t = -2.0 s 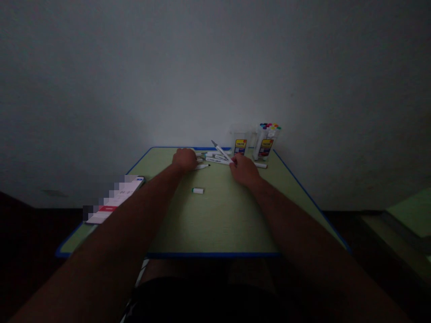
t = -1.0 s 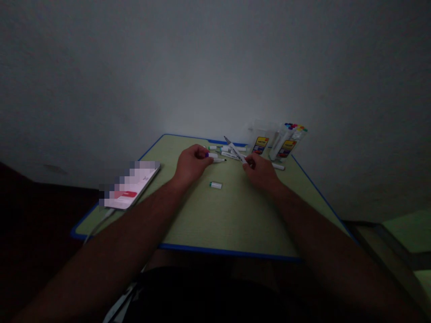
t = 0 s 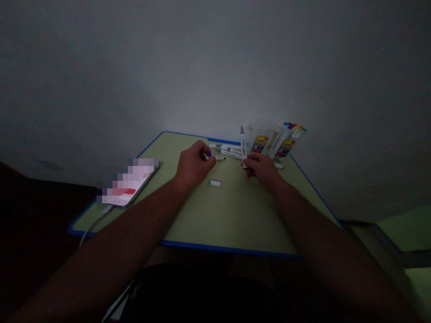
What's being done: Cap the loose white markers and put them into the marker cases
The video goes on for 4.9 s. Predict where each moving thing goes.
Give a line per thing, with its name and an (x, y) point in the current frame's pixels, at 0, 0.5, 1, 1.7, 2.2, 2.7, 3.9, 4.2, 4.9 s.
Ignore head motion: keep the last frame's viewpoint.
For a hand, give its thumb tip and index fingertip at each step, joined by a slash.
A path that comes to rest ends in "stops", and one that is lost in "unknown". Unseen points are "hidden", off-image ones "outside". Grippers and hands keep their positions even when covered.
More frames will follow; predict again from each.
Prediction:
white marker with purple ends: (244, 148) (242, 155) (242, 155) (240, 150) (228, 156) (227, 159) (226, 161) (227, 157) (232, 157)
white cap with purple end: (208, 154) (209, 155) (209, 155) (206, 150) (202, 146) (202, 148) (210, 154) (210, 153) (210, 157)
left hand: (213, 157)/(210, 155) (214, 158)/(209, 156) (214, 158)/(210, 156) (211, 153)/(207, 150) (201, 147)/(200, 141) (201, 148)/(201, 142) (210, 153)/(212, 148) (211, 153)/(209, 150) (215, 161)/(215, 155)
right hand: (241, 161)/(244, 161) (244, 159)/(243, 156) (243, 160)/(243, 156) (240, 162)/(241, 160) (237, 169)/(239, 167) (237, 171)/(240, 169) (236, 170)/(238, 169) (238, 163)/(240, 160) (242, 159)/(247, 155)

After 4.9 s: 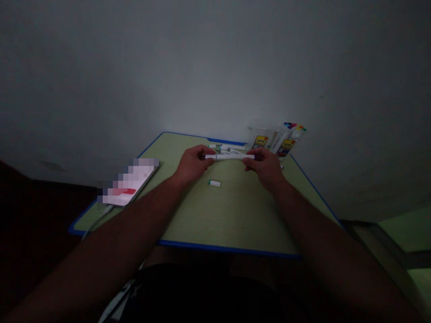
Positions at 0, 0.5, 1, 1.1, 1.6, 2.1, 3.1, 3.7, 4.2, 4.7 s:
white marker with purple ends: (232, 157) (231, 161) (227, 158) (226, 159) (227, 156) (229, 152) (224, 158) (230, 162) (245, 156) (248, 158)
white cap with purple end: (210, 157) (211, 162) (208, 158) (208, 158) (208, 157) (209, 150) (213, 149) (221, 157) (233, 171) (242, 165)
left hand: (215, 161)/(215, 155) (223, 165)/(223, 160) (219, 162)/(217, 158) (220, 162)/(218, 156) (219, 162)/(217, 155) (213, 154)/(207, 147) (218, 154)/(213, 147) (227, 162)/(222, 155) (224, 164)/(224, 161) (226, 165)/(228, 165)
right hand: (242, 159)/(247, 155) (237, 165)/(243, 160) (242, 160)/(243, 158) (241, 161)/(243, 159) (244, 159)/(245, 157) (247, 158)/(251, 153) (242, 166)/(241, 162) (230, 170)/(230, 160) (242, 155)/(247, 154) (249, 152)/(254, 150)

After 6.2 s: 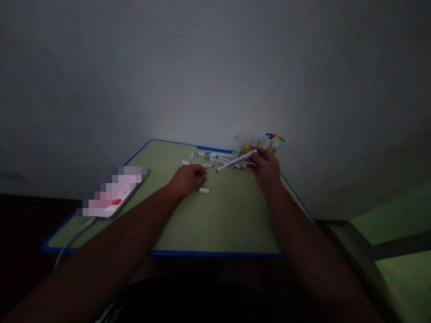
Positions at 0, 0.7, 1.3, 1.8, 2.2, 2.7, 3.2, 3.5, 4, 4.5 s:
white marker with purple ends: (236, 161) (282, 138) (297, 126) (275, 141) (270, 146) (270, 148) hidden hidden hidden hidden
white cap with purple end: (221, 168) (265, 144) (280, 135) hidden hidden hidden hidden hidden hidden hidden
left hand: (204, 178)/(205, 176) (205, 178)/(205, 178) (204, 179)/(204, 178) (204, 178)/(205, 178) (204, 178)/(205, 179) (204, 178)/(204, 178) (204, 179)/(204, 178) (201, 174)/(203, 175) (178, 158)/(180, 155) (180, 165)/(184, 162)
right hand: (251, 153)/(253, 149) (296, 133)/(304, 130) (305, 120)/(312, 113) (279, 131)/(279, 129) (275, 136)/(275, 135) (280, 136)/(279, 135) (267, 142)/(263, 150) (253, 158)/(251, 159) (242, 164)/(241, 164) (244, 163)/(243, 163)

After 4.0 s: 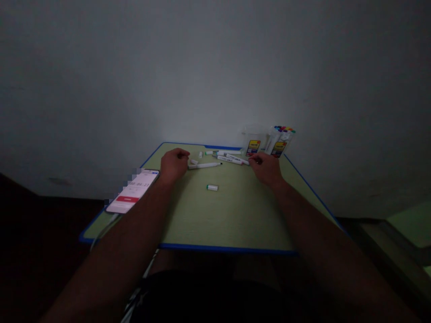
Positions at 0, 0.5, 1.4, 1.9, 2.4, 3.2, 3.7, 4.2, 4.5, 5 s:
white marker with green ends: (205, 165) (205, 166) (204, 169) (213, 174) (213, 173) (217, 175) (221, 177) (231, 163) (233, 162) (232, 160)
white cap with green end: (212, 188) (212, 188) (212, 188) (212, 188) (211, 183) (193, 159) (196, 159) (197, 158) stops
left hand: (187, 157)/(189, 155) (189, 164)/(193, 161) (208, 173)/(211, 173) (214, 169)/(215, 176) (209, 185)/(210, 183) (193, 163)/(194, 159) (196, 164)/(197, 157) (198, 162)/(198, 155) (200, 160)/(199, 155) (203, 157)/(198, 155)
right hand: (250, 159)/(249, 160) (253, 158)/(252, 159) (249, 160)/(248, 160) (248, 162)/(247, 162) (238, 169)/(234, 167) (224, 182)/(223, 175) (231, 179)/(227, 175) (240, 169)/(236, 167) stops

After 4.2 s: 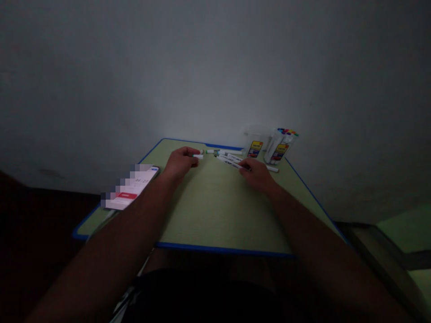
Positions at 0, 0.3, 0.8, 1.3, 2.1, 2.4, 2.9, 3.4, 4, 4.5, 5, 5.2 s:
white marker with green ends: (232, 163) (234, 162) (233, 160) (233, 161) (233, 160) (240, 158) (242, 158) (243, 158) (234, 161) (233, 161) (231, 163) (230, 163)
white cap with green end: (198, 156) (199, 156) (200, 155) (202, 156) (199, 155) (198, 153) (198, 153) (198, 152) (203, 158) (207, 160) (210, 161) (210, 162)
left hand: (199, 160)/(199, 154) (202, 158)/(200, 154) (204, 156)/(200, 153) (205, 158)/(201, 152) (204, 159)/(204, 152) (203, 157)/(200, 151) (204, 157)/(200, 152) (203, 154)/(199, 151) (206, 160)/(203, 155) (208, 162)/(206, 157) (211, 164)/(209, 159) (211, 164)/(209, 160)
right hand: (241, 169)/(237, 167) (241, 168)/(238, 167) (242, 167)/(240, 169) (242, 166)/(241, 171) (242, 166)/(239, 169) (245, 159)/(246, 158) (246, 159)/(250, 157) (245, 158)/(250, 157) (241, 164)/(245, 160) (240, 165)/(243, 160) stops

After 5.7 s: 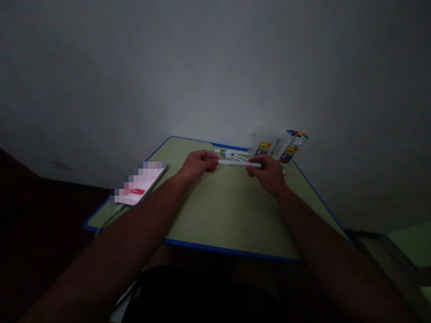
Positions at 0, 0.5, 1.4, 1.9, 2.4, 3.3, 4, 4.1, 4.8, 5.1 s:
left hand: (219, 162)/(217, 160) (220, 157)/(216, 163) (219, 159)/(217, 158) (228, 165)/(225, 159) (221, 168)/(219, 167) (222, 168)/(220, 166) (225, 163)/(224, 159) stops
right hand: (246, 166)/(249, 162) (246, 165)/(248, 162) (245, 170)/(244, 164) (243, 174)/(240, 170) (246, 169)/(244, 164) (246, 169)/(244, 164) (247, 167)/(246, 162) (247, 168)/(246, 161) (244, 171)/(242, 168) (245, 169)/(243, 167)

